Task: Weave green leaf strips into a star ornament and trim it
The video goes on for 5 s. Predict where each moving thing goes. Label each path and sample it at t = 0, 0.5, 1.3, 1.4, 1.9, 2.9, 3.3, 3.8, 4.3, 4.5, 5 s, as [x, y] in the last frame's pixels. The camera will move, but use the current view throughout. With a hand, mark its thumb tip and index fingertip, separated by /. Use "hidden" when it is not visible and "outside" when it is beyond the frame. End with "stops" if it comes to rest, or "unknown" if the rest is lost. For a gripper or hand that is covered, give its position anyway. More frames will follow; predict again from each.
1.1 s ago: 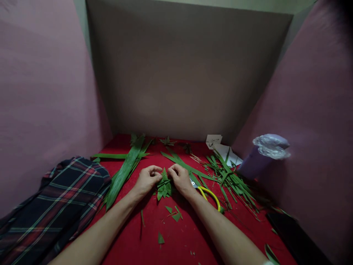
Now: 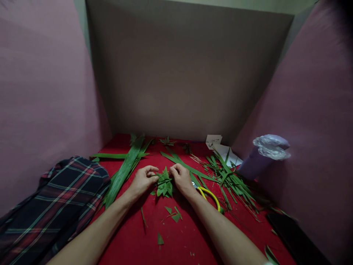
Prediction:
woven green leaf star ornament: [164, 183] [165, 184] [164, 184] [164, 184] [163, 185] [164, 181] [165, 180] [165, 178] [160, 167] [158, 165] [159, 164]
scissors with yellow and red handles: [202, 192] [202, 192] [202, 192] [202, 192] [202, 192] [202, 192] [202, 192] [202, 192] [202, 192] [202, 192] [194, 191]
left hand: [162, 177]/[159, 172] [160, 179]/[158, 173] [161, 176]/[159, 173] [162, 175]/[160, 172] [163, 177]/[161, 171] [162, 170]/[160, 169] [159, 182]/[160, 170] [159, 180]/[158, 181] [154, 173]/[153, 173] stops
right hand: [171, 167]/[170, 173] [172, 168]/[170, 174] [171, 168]/[170, 174] [171, 168]/[170, 174] [169, 169]/[169, 175] [172, 165]/[171, 172] [173, 164]/[173, 170] [174, 163]/[173, 169] [188, 151]/[183, 154] [186, 159]/[185, 163] [204, 201]/[198, 195]

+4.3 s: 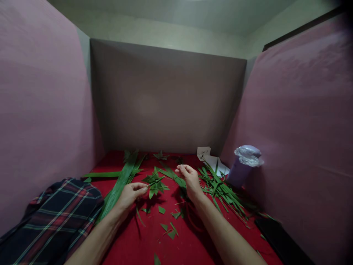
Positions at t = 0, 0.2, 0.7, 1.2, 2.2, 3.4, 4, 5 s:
woven green leaf star ornament: [155, 183] [154, 181] [154, 179] [157, 185] [162, 191] [164, 195] stops
scissors with yellow and red handles: [197, 205] [197, 205] [189, 204] [196, 199] [186, 202] [188, 205] stops
left hand: [150, 189]/[149, 190] [149, 187]/[148, 188] [149, 188]/[148, 190] [151, 190]/[150, 192] [155, 195]/[152, 198] [157, 196]/[155, 200] stops
right hand: [180, 164]/[177, 168] [180, 172]/[178, 176] [199, 214]/[193, 208] [193, 202]/[192, 191] [179, 211]/[180, 200] [181, 209]/[181, 203] [179, 209]/[182, 207] [179, 208]/[183, 210]

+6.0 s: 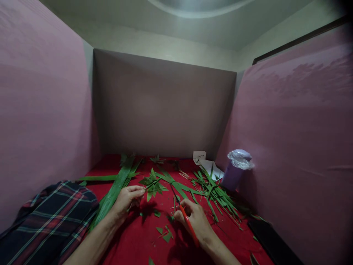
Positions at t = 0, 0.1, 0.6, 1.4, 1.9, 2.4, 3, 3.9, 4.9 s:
woven green leaf star ornament: [153, 184] [153, 184] [151, 182] [161, 186] [178, 205] [185, 205] [183, 213] [162, 194] [177, 207]
scissors with yellow and red handles: [181, 210] [181, 210] [183, 207] [189, 216] stops
left hand: [146, 190]/[146, 192] [146, 190]/[145, 192] [145, 190]/[144, 190] [158, 198]/[155, 198] [174, 220]/[172, 216] [169, 223]/[172, 205] [183, 233]/[183, 237] [169, 213]/[168, 216] [162, 218]/[167, 223]
right hand: [175, 211]/[180, 215] [174, 213]/[179, 216] [185, 211]/[185, 204] [179, 206]/[179, 199] [185, 206]/[182, 202] [190, 200]/[188, 201] [188, 206]/[185, 206] [169, 227]/[170, 232] [167, 230]/[167, 234]

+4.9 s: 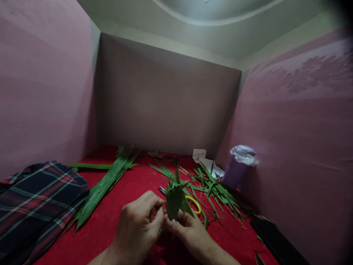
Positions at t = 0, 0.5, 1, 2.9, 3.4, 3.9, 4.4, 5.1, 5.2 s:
woven green leaf star ornament: [176, 196] [179, 198] [179, 195] [177, 197] [179, 193] [169, 183] [168, 182] [170, 183] [170, 184]
left hand: [159, 206]/[165, 212] [157, 203]/[163, 197] [158, 208]/[163, 198] unknown
right hand: [165, 220]/[163, 225] [164, 221]/[165, 226] [162, 222]/[162, 230] [164, 228]/[165, 229] [163, 226]/[165, 230] [162, 223]/[163, 235] [167, 220]/[164, 228] [167, 224]/[171, 231] [167, 224]/[171, 231]

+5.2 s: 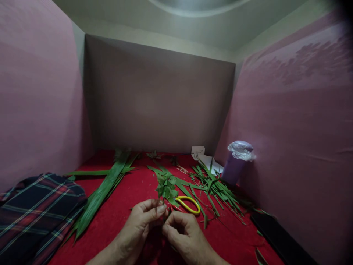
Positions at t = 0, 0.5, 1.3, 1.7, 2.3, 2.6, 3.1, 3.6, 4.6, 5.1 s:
woven green leaf star ornament: [167, 187] [166, 190] [141, 181] [136, 187] [134, 191] [139, 190] [139, 189] [139, 195] stops
left hand: [167, 208]/[165, 207] [167, 209]/[163, 211] [143, 192]/[144, 191] [136, 203]/[132, 205] [118, 207]/[121, 212] [122, 205]/[124, 209] [122, 204]/[125, 210] [121, 211]/[124, 217] [123, 213]/[123, 222] [124, 214]/[124, 222]
right hand: [166, 227]/[169, 235] [165, 226]/[168, 236] [164, 227]/[165, 237] [165, 226]/[167, 237] [165, 227]/[168, 240] [165, 227]/[167, 240] [165, 230]/[166, 242] stops

